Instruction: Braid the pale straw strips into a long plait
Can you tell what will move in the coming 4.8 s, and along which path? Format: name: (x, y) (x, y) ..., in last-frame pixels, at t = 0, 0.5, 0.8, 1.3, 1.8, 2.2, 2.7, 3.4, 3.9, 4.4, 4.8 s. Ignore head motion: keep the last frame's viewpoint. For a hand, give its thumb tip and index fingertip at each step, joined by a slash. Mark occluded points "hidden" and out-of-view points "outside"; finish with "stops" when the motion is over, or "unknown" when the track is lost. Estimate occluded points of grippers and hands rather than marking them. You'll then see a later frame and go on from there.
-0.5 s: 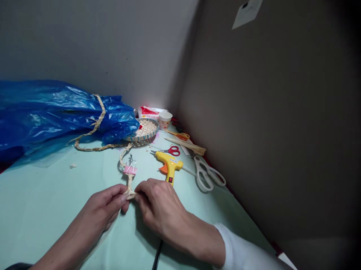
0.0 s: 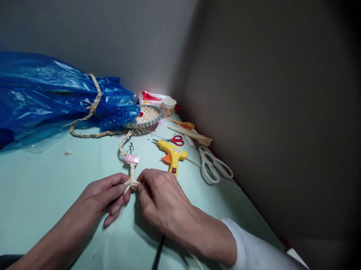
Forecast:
right hand: (141, 189)/(139, 193) (140, 189)/(142, 192) (140, 189)/(143, 192) (143, 188)/(144, 192) (138, 187)/(140, 191) (140, 184)/(140, 191) (141, 183)/(140, 190) (139, 187)/(139, 193) (135, 186)/(134, 190) (138, 186)/(136, 189) (140, 183)/(138, 191)

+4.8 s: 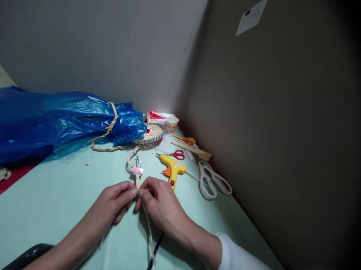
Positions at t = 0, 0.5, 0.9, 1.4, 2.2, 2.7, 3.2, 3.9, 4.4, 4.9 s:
braided straw plait: (138, 182) (135, 184) (135, 183) (131, 182) (132, 184) (132, 185) (130, 184) (135, 183) stops
left hand: (142, 189)/(136, 199) (142, 193)/(134, 202) (141, 192)/(138, 196) (137, 193)/(135, 194) (131, 193)/(128, 188) (127, 192)/(126, 206) (132, 211)/(141, 214) (144, 189)/(137, 199) (142, 196)/(132, 207) unknown
right hand: (142, 193)/(139, 199) (143, 196)/(142, 198) (134, 213)/(130, 207) (123, 213)/(127, 206) (133, 195)/(131, 207) (136, 196)/(132, 204) (131, 195)/(127, 206) (138, 196)/(129, 202) (143, 197)/(143, 203) (129, 221)/(127, 221)

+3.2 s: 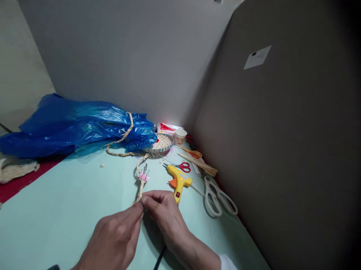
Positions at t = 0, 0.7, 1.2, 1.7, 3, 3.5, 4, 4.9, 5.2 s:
braided straw plait: (140, 190) (145, 190) (145, 190) (142, 190) hidden hidden (142, 192) (121, 154) (120, 155)
wide pale corn husk: (202, 166) (202, 166) (202, 166) (202, 166) (202, 166) (196, 162) (172, 166) (147, 194) (147, 192)
left hand: (140, 217)/(147, 222) (154, 196)/(144, 205) (150, 203)/(139, 213) unknown
right hand: (141, 200)/(136, 210) (146, 202)/(137, 207) (151, 204)/(149, 211) (136, 226)/(134, 226) (175, 187)/(172, 185) (207, 170)/(202, 169) (180, 175)/(180, 162) (154, 204)/(146, 189) (163, 198)/(147, 193)

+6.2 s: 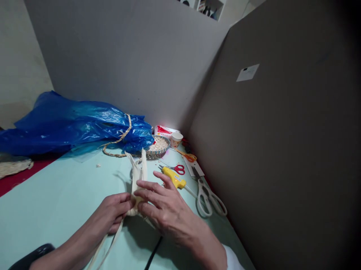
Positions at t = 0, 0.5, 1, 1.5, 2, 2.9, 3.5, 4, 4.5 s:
braided straw plait: (117, 155) (137, 190) (136, 189) (136, 188) (137, 188) (137, 190) stops
wide pale corn husk: (138, 180) (146, 234) (140, 218) (137, 212) (142, 235) (144, 238) (145, 248) (179, 268) (219, 149)
thin pale straw strip: hidden hidden hidden hidden hidden hidden hidden (148, 233) (136, 245)
right hand: (142, 209)/(135, 215) (137, 219)/(147, 211) (152, 216)/(142, 204) (139, 223)/(135, 208) (136, 212)/(138, 197) (141, 207)/(144, 211) (143, 208)/(141, 212) (206, 180)/(199, 185) (221, 169)/(219, 161)

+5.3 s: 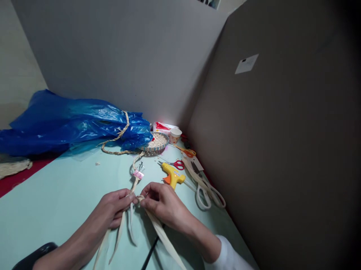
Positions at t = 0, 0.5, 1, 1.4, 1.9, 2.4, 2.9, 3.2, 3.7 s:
thin pale straw strip: (162, 235) (160, 249) (154, 246) (162, 243) (157, 242) (177, 264) (132, 201) (147, 247) (171, 253)
left hand: (142, 193)/(135, 205) (141, 202)/(137, 199) (141, 200)/(139, 193) (141, 197)/(137, 199) (142, 197)/(135, 204) (141, 200)/(133, 208) (139, 199)/(131, 208) (140, 199)/(132, 207) (136, 199)/(131, 212)
right hand: (140, 203)/(141, 201) (146, 195)/(145, 199) (142, 199)/(140, 207) (134, 202)/(136, 206) (140, 202)/(139, 208) (143, 204)/(141, 206) (139, 218)/(131, 215) (136, 205)/(135, 212) (138, 205)/(138, 212)

